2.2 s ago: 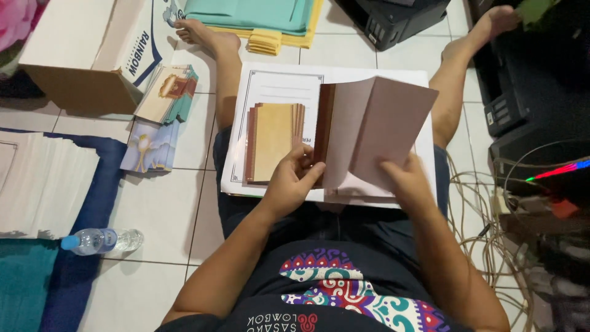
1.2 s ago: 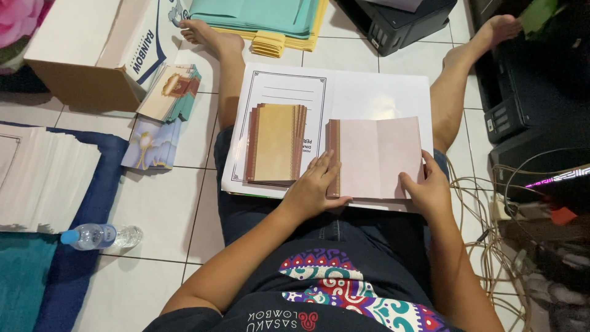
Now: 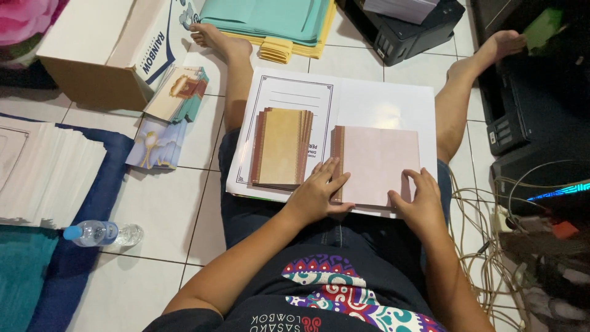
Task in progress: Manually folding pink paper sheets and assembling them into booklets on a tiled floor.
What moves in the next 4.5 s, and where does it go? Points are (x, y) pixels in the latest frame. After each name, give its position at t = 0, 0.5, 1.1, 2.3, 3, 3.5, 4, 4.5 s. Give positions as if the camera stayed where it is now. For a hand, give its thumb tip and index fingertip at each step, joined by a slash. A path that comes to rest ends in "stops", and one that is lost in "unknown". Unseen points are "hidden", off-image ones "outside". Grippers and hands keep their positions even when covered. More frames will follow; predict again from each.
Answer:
left hand: (352, 204)/(349, 174) (352, 204)/(349, 174) (389, 201)/(387, 182) (361, 178)/(363, 154) (364, 181)/(357, 151) (360, 208)/(357, 169) stops
right hand: (390, 195)/(406, 174) (368, 170)/(369, 145) (368, 170)/(372, 145) (367, 154)/(372, 132) (376, 161)/(381, 139) (390, 211)/(409, 175) (375, 184)/(382, 158) (366, 160)/(372, 139)

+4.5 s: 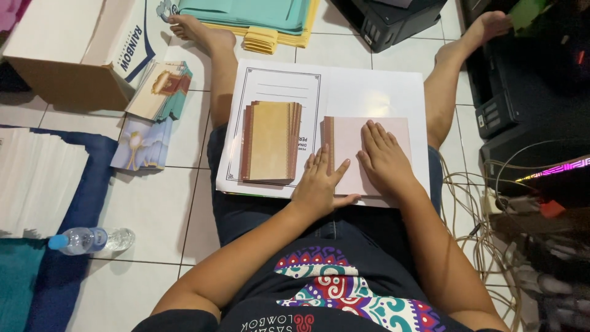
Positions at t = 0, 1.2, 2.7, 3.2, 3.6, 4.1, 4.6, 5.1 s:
folded pink and yellow sheet with brown border: (270, 140) (270, 140) (270, 140) (270, 140) (272, 141) (349, 134) (380, 153) (372, 154)
left hand: (359, 198)/(350, 161) (383, 152)/(376, 123) (358, 147)/(356, 120) (328, 183)/(329, 170) (263, 154)/(241, 151) (325, 153)/(318, 150) (331, 170)/(336, 146) (350, 197)/(339, 155)
right hand: (359, 151)/(364, 128) (387, 157)/(396, 134) (379, 140)/(385, 121) (383, 147)/(400, 129) (293, 184)/(283, 157) (338, 176)/(335, 160) (405, 166)/(413, 153) (398, 167)/(410, 151)

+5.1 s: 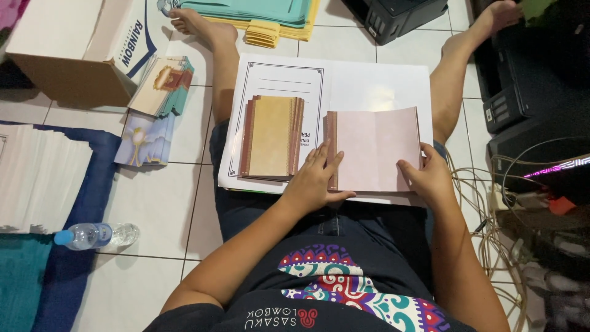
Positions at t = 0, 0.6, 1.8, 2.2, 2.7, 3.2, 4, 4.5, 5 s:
left hand: (353, 195)/(342, 152) (352, 194)/(342, 153) (352, 195)/(342, 154) (352, 194)/(342, 153) (361, 184)/(342, 155) (378, 144)/(374, 117) (370, 178)/(369, 143) (337, 164)/(344, 152) (269, 158)/(244, 153)
right hand: (402, 165)/(414, 149) (400, 165)/(415, 148) (362, 159)/(369, 132) (360, 150)/(369, 125) (382, 153)/(392, 130) (386, 151)/(391, 126) (382, 153)/(390, 130) (367, 141)/(369, 121) (289, 191)/(283, 158)

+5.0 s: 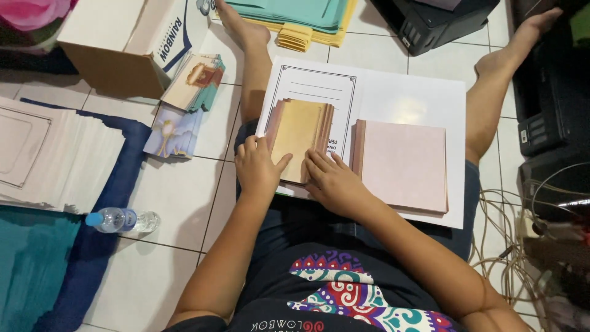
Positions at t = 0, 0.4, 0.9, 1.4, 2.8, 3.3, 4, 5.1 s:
folded pink and yellow sheet with brown border: (297, 140) (342, 132) (412, 156) (399, 162) (394, 164) stops
left hand: (291, 157)/(266, 149) (329, 145)/(323, 142) (367, 171)/(366, 146) (374, 206)/(369, 160) (374, 205)/(364, 162) (373, 205)/(364, 162) (403, 163)/(401, 135) (389, 165)/(385, 138)
right hand: (308, 191)/(305, 158) (343, 164)/(347, 144) (434, 175)/(442, 162) (424, 179)/(439, 163) (407, 176)/(408, 157) (389, 158)/(393, 135) (409, 168)/(416, 143) (413, 157)/(421, 136)

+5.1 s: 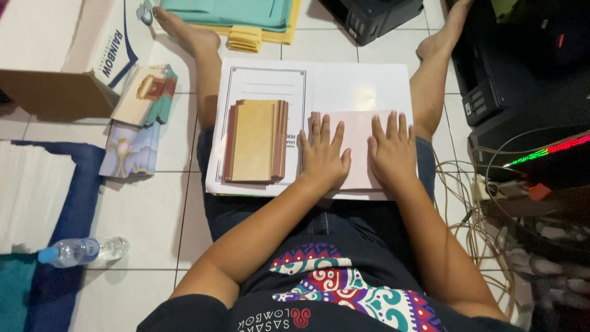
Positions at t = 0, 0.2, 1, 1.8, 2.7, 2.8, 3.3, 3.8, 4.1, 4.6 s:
left hand: (349, 150)/(342, 124) (350, 147)/(349, 125) (346, 135)/(350, 110) (350, 163)/(351, 137) (397, 263)/(396, 267) (402, 252)/(390, 251) (400, 251)/(383, 248) (362, 163)/(364, 148) (347, 157)/(351, 133) (338, 150)/(329, 126)
right hand: (370, 139)/(375, 119) (375, 149)/(380, 128) (355, 144)/(354, 117) (367, 143)/(378, 122) (365, 145)/(374, 122) (365, 145)/(373, 123) (366, 144)/(373, 122) (366, 145)/(371, 122) (363, 144)/(368, 121) (365, 142)/(386, 122)

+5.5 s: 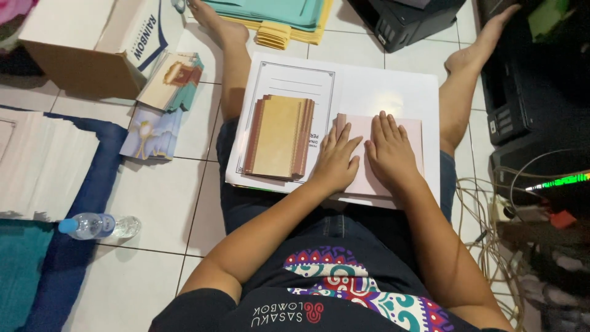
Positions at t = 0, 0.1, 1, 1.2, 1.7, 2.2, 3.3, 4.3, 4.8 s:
folded pink and yellow sheet with brown border: (277, 136) (277, 136) (293, 128) (369, 137) (382, 152) stops
left hand: (357, 159)/(359, 139) (349, 163)/(356, 150) (286, 139)/(280, 132) (326, 151)/(324, 146) (345, 167)/(346, 153) (357, 192)/(348, 152) (358, 192)/(347, 152) (362, 161)/(362, 137) (362, 163)/(360, 137)
right hand: (366, 142)/(376, 120) (365, 141)/(376, 119) (310, 153)/(305, 144) (359, 161)/(363, 146) (413, 164)/(426, 149) (412, 163)/(425, 148) (385, 169)/(402, 149) (369, 146)/(378, 122) (366, 136)/(377, 115)

